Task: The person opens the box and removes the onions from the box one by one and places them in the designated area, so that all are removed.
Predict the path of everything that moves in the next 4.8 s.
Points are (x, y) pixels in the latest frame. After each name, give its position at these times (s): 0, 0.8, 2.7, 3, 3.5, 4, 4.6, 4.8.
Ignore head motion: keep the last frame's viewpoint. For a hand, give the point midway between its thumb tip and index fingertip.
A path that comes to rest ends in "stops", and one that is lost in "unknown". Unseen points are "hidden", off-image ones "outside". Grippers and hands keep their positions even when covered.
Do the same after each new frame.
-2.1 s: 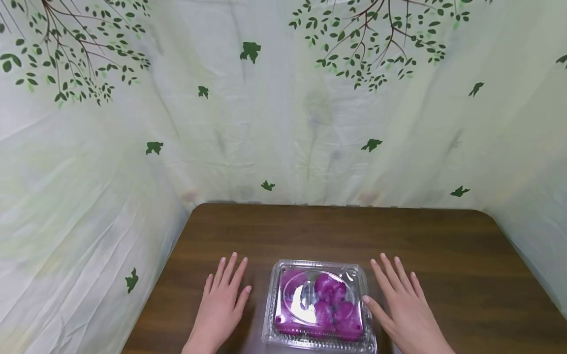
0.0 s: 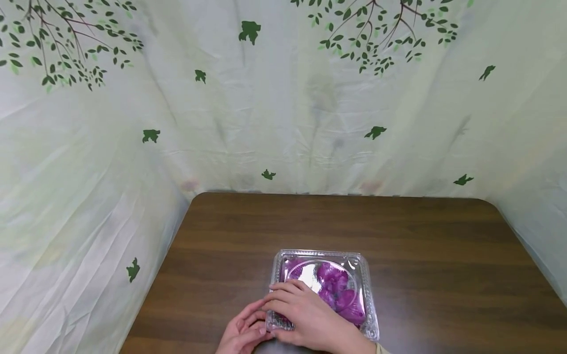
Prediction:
right hand: (257, 320) (259, 321) (261, 321) (260, 319) (265, 307) (287, 302) (323, 304) (323, 305)

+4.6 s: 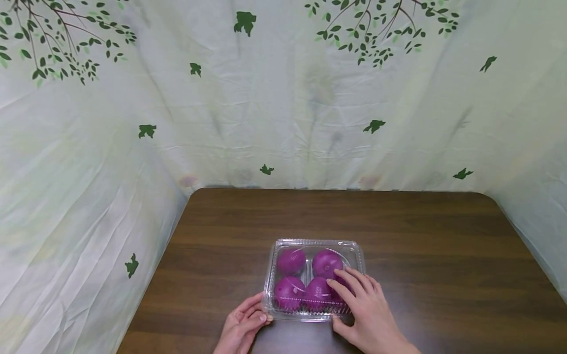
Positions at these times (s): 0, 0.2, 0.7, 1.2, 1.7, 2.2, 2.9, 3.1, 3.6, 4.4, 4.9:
left hand: (256, 306) (257, 304) (264, 295) (278, 286) stops
right hand: (321, 299) (321, 300) (322, 300) (325, 299) (337, 296) (348, 278) (350, 221) (348, 220) (351, 220) (340, 247) (331, 277)

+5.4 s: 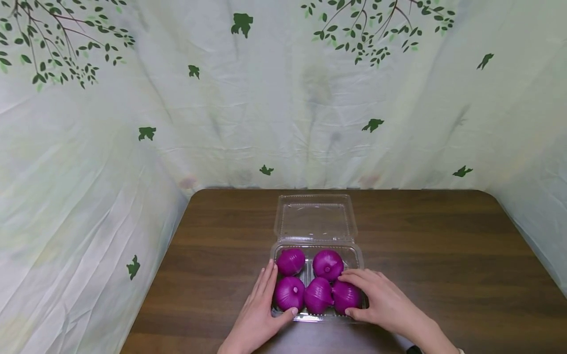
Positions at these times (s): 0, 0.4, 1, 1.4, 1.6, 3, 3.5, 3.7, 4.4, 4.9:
purple onion: (346, 297) (347, 297) (348, 292) (348, 285) (348, 284) (367, 256) (378, 247) (381, 246) (384, 244) (389, 242)
right hand: (333, 294) (331, 296) (335, 293) (336, 286) (337, 284) (363, 253) (373, 245) (374, 243) (376, 239) (380, 239)

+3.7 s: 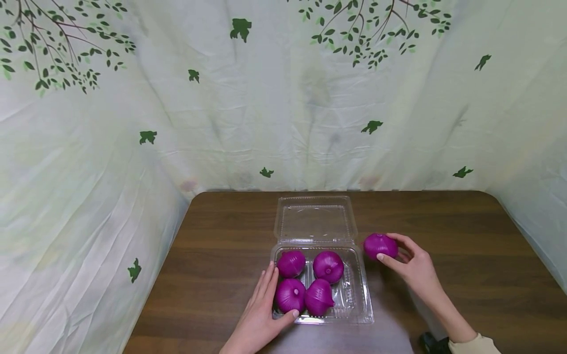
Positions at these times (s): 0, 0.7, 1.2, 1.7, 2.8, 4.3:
right hand: (374, 244) (376, 240) (380, 241) (382, 243) (382, 256) (331, 287)

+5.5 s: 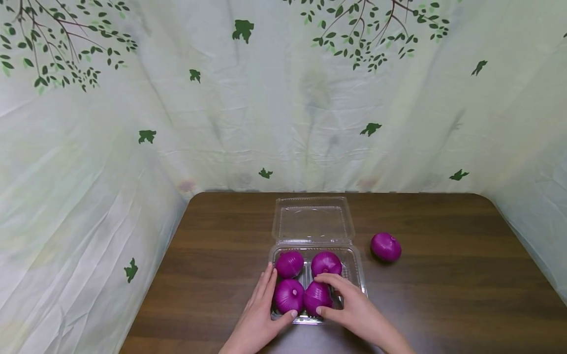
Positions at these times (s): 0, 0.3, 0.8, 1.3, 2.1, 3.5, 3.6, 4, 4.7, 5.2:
purple onion: (317, 298) (318, 297) (320, 293) (324, 287) (333, 285) (356, 283) (359, 283) (369, 279) (385, 270) (403, 275)
right hand: (306, 294) (304, 295) (304, 289) (310, 285) (325, 284) (347, 279) (350, 278) (361, 273) (375, 266) (387, 267)

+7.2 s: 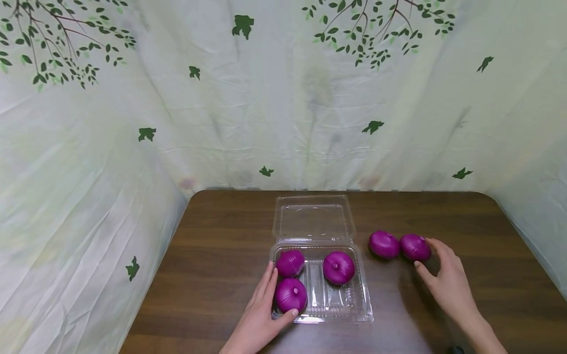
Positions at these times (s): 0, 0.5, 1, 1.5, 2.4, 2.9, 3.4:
purple onion: (338, 267) (338, 267) (338, 267) (338, 267) (323, 273) (321, 282) (321, 282)
right hand: (411, 250) (383, 262) (354, 267) (333, 267) (314, 273) (312, 283) (311, 282)

